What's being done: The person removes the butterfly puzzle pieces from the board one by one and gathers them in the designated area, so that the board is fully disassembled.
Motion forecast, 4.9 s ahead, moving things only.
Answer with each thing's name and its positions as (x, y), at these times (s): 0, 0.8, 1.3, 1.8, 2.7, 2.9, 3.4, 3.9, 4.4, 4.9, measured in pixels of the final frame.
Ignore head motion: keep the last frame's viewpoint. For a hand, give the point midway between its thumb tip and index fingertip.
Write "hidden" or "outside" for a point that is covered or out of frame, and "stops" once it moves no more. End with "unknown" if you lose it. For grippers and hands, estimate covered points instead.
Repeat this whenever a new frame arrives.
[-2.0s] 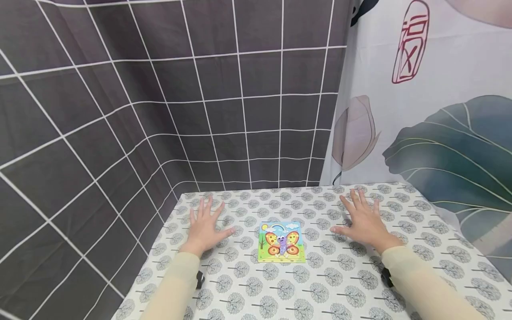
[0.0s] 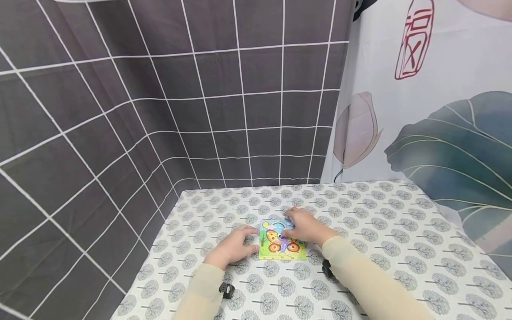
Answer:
puzzle piece with yellow sun: (269, 228) (269, 228) (269, 227) (269, 227) (269, 225) (270, 224) (284, 223) (298, 222) (307, 222) (311, 227)
left hand: (262, 240) (272, 250) stops
right hand: (286, 224) (276, 230) (275, 230) (275, 230) (276, 224) (278, 223) (292, 221) (307, 220) (317, 221) (321, 226)

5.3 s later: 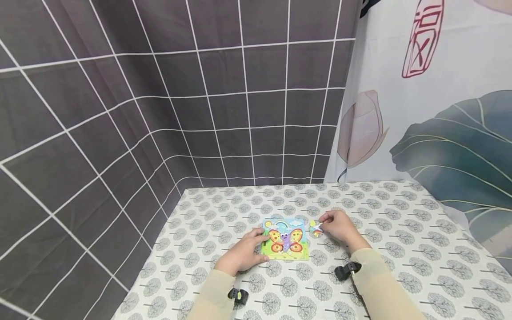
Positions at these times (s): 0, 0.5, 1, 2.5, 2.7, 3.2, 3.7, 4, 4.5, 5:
left hand: (274, 249) (273, 248) (275, 249) (285, 252) (285, 252) unknown
right hand: (324, 226) (324, 226) (321, 224) (290, 229) (291, 231) (291, 230) (294, 227) stops

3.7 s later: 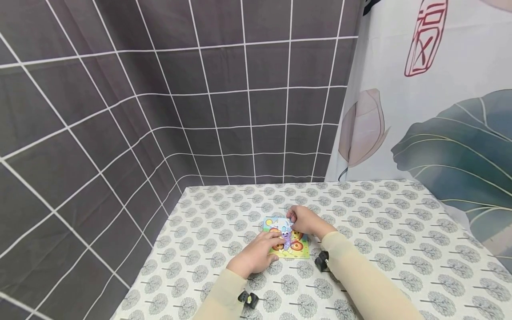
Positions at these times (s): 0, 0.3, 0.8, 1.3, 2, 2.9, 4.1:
blue puzzle piece with butterfly antennae: (284, 223) (285, 223) (285, 223) (287, 223) (298, 222) (313, 225) (334, 226)
right hand: (295, 225) (295, 225) (295, 225) (298, 226) (309, 224) (323, 225) (345, 229)

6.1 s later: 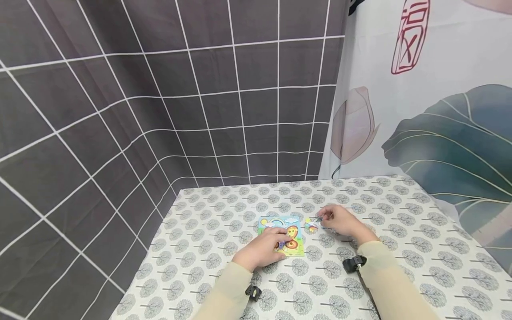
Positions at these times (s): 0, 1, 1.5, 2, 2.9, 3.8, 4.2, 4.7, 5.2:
puzzle piece with white cloud: (292, 223) (292, 223) (292, 223) (292, 223) (293, 222) (299, 223) (307, 222) (318, 220) (329, 220)
right hand: (323, 221) (298, 225) (298, 226) (297, 225) (298, 225) (305, 225) (313, 224) (324, 221) (335, 221)

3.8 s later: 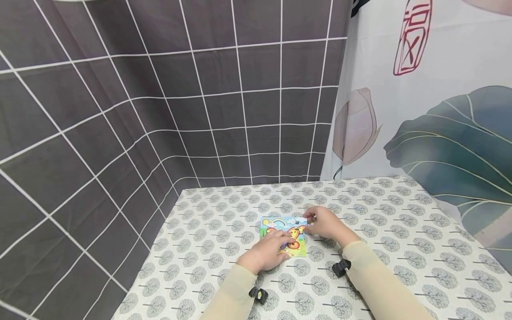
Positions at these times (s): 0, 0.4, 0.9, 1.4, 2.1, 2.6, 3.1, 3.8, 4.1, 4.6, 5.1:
puzzle piece with white cloud: (301, 223) (309, 223) (320, 220) (331, 221) (343, 222) (348, 224) stops
right hand: (307, 225) (315, 225) (326, 222) (337, 222) (350, 225) (355, 226) (357, 226) (358, 227) (358, 225) (346, 220) (324, 221)

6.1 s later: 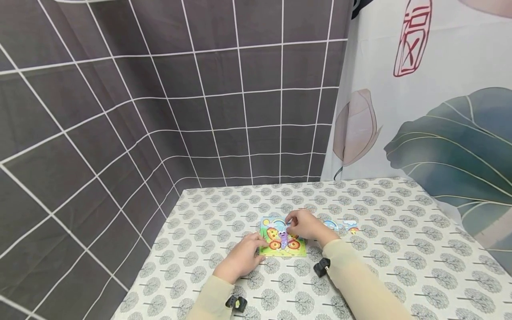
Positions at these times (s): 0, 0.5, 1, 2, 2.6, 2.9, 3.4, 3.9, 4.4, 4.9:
puzzle piece with green tree and wing: (270, 234) (270, 234) (270, 234) (270, 234) (270, 233) (270, 232) (275, 231) (288, 231) (300, 233) (311, 237)
right hand: (289, 229) (283, 234) (278, 236) (278, 235) (279, 234) (279, 234) (285, 232) (297, 234) (311, 236) (320, 239)

